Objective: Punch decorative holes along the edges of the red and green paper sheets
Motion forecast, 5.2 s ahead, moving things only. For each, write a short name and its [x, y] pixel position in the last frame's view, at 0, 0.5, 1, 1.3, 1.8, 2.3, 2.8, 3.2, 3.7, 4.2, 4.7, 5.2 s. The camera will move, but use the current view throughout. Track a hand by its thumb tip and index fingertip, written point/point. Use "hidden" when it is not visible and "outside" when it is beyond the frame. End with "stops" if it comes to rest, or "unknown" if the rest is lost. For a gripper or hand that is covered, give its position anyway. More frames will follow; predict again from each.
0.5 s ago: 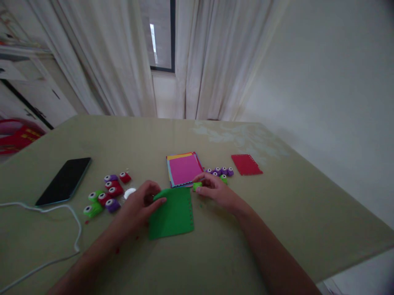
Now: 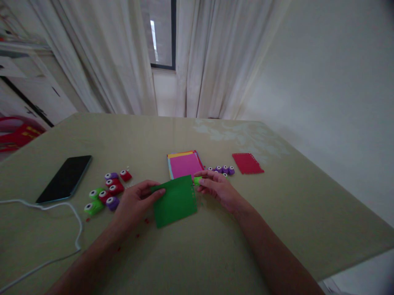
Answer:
green paper sheet: [175, 201] [176, 203] [175, 203] [174, 203] [175, 204] [173, 204] [174, 204] [173, 207] stops
green craft punch: [198, 181] [196, 180] [196, 180] [197, 179] [198, 178] [198, 179] [197, 181] [193, 188] [191, 192] stops
right hand: [197, 181]/[195, 177] [196, 180]/[195, 176] [196, 179]/[196, 176] [197, 179]/[196, 175] [197, 177]/[198, 174] [197, 177]/[198, 175] [195, 181]/[197, 177] [190, 189]/[192, 184] [192, 189]/[190, 189] [190, 192]/[187, 189] stops

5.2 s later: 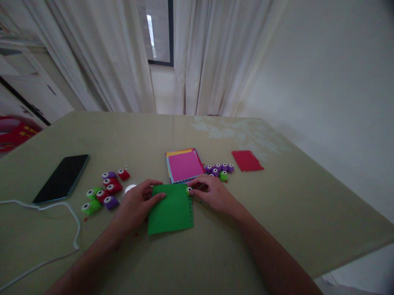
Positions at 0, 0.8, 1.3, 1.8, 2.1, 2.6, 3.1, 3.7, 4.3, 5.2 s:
right hand: [188, 191]/[186, 188] [188, 191]/[186, 188] [188, 190]/[187, 188] [191, 186]/[192, 187] [191, 184]/[193, 186] [190, 184]/[192, 186] [188, 187]/[192, 187] [188, 188]/[196, 189] [189, 189]/[202, 189] [187, 189]/[203, 187]

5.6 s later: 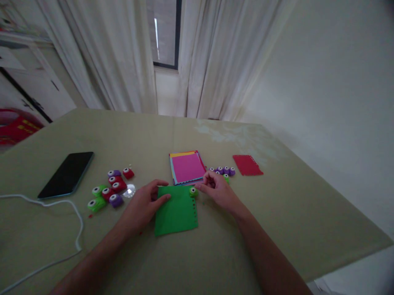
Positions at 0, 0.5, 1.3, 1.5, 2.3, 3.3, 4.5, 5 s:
green paper sheet: [176, 210] [177, 209] [187, 212] [188, 212] [187, 211] [176, 200] [191, 209] [187, 216]
green craft punch: [193, 192] [199, 188] [208, 185] [210, 184] hidden hidden hidden hidden
purple craft punch: [116, 200] [116, 200] [116, 200] [116, 200] [116, 200] [116, 200] hidden [157, 188]
left hand: [172, 194]/[170, 187] [173, 194]/[168, 187] [174, 196]/[165, 195] [175, 197]/[165, 196] [176, 196]/[167, 196] [165, 187]/[156, 187] [130, 193]/[123, 192] [158, 191]/[162, 183]
right hand: [194, 186]/[205, 186] [200, 192]/[197, 185] [206, 186]/[208, 186] [204, 184]/[205, 181] [200, 188]/[201, 193] [199, 192]/[199, 195] [196, 189]/[196, 190] [187, 196]/[188, 182]

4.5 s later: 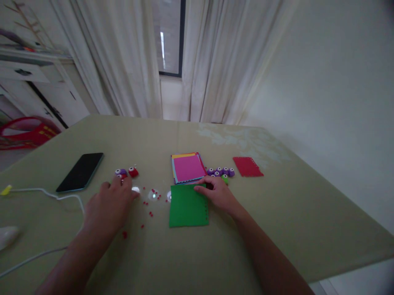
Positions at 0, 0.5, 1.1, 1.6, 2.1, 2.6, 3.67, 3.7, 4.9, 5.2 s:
green paper sheet: [189, 206] [184, 211] [184, 211] [182, 215] [176, 194] [176, 197] [178, 201] [178, 201] [179, 205] [178, 207]
purple craft punch: hidden [158, 185] [195, 189] [206, 175] [205, 175] [202, 175] [200, 177] [200, 177] [200, 183] [199, 185]
left hand: [134, 190]/[128, 189] [159, 188]/[163, 181] [172, 197]/[173, 186] [170, 199]/[167, 198] [169, 184]/[165, 186] [167, 184]/[167, 185] [170, 186]/[171, 186] [170, 186]/[171, 186] [173, 190]/[173, 191] [175, 191]/[173, 195]
right hand: [194, 187]/[195, 189] [186, 194]/[187, 180] [186, 196]/[188, 189] [199, 179]/[197, 174] [202, 177]/[196, 172] [200, 177]/[194, 173] [200, 179]/[193, 174] [199, 179]/[193, 175] [197, 184]/[191, 181] [196, 186]/[190, 182]

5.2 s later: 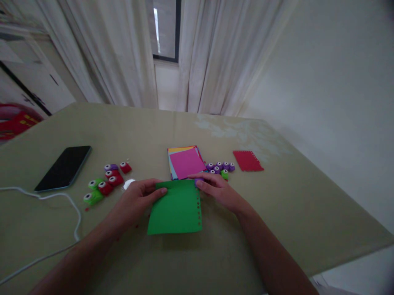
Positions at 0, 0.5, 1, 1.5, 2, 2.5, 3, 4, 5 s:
green paper sheet: [175, 206] [175, 207] [175, 207] [175, 207] [170, 209] stops
purple craft punch: [199, 184] [197, 185] [197, 186] [197, 187] [194, 189] [190, 192] stops
left hand: [172, 189]/[170, 192] [172, 190]/[171, 194] [171, 190]/[170, 193] [170, 190]/[169, 193] [168, 192]/[164, 196] [166, 192]/[163, 196] [165, 192]/[162, 197] stops
right hand: [195, 183]/[188, 179] [195, 181]/[188, 183] [195, 183]/[189, 185] [194, 184]/[187, 183] [191, 188]/[188, 186] [188, 191]/[186, 190] [188, 191]/[187, 188] [189, 191]/[189, 190] [190, 186]/[191, 190]

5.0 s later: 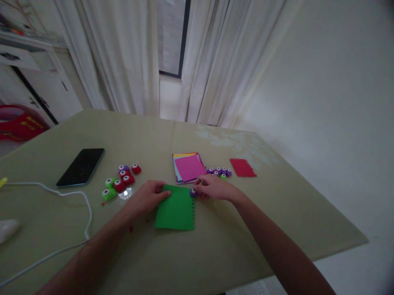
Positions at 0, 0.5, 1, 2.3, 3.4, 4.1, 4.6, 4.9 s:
purple craft punch: [194, 193] [194, 193] [194, 193] [194, 193] [194, 193] [193, 192] [201, 186] [203, 183]
left hand: [173, 193]/[168, 197] [174, 194]/[171, 197] [173, 194]/[171, 196] [173, 195]/[173, 194] [173, 195]/[173, 194] [173, 192]/[170, 192] [170, 187]/[166, 190] [177, 186]/[171, 189]
right hand: [194, 187]/[195, 191] [193, 191]/[194, 191] [194, 191]/[195, 191] [193, 193]/[198, 189] [192, 193]/[197, 189] [191, 194]/[191, 189] [199, 188]/[200, 185] [201, 179]/[200, 178]

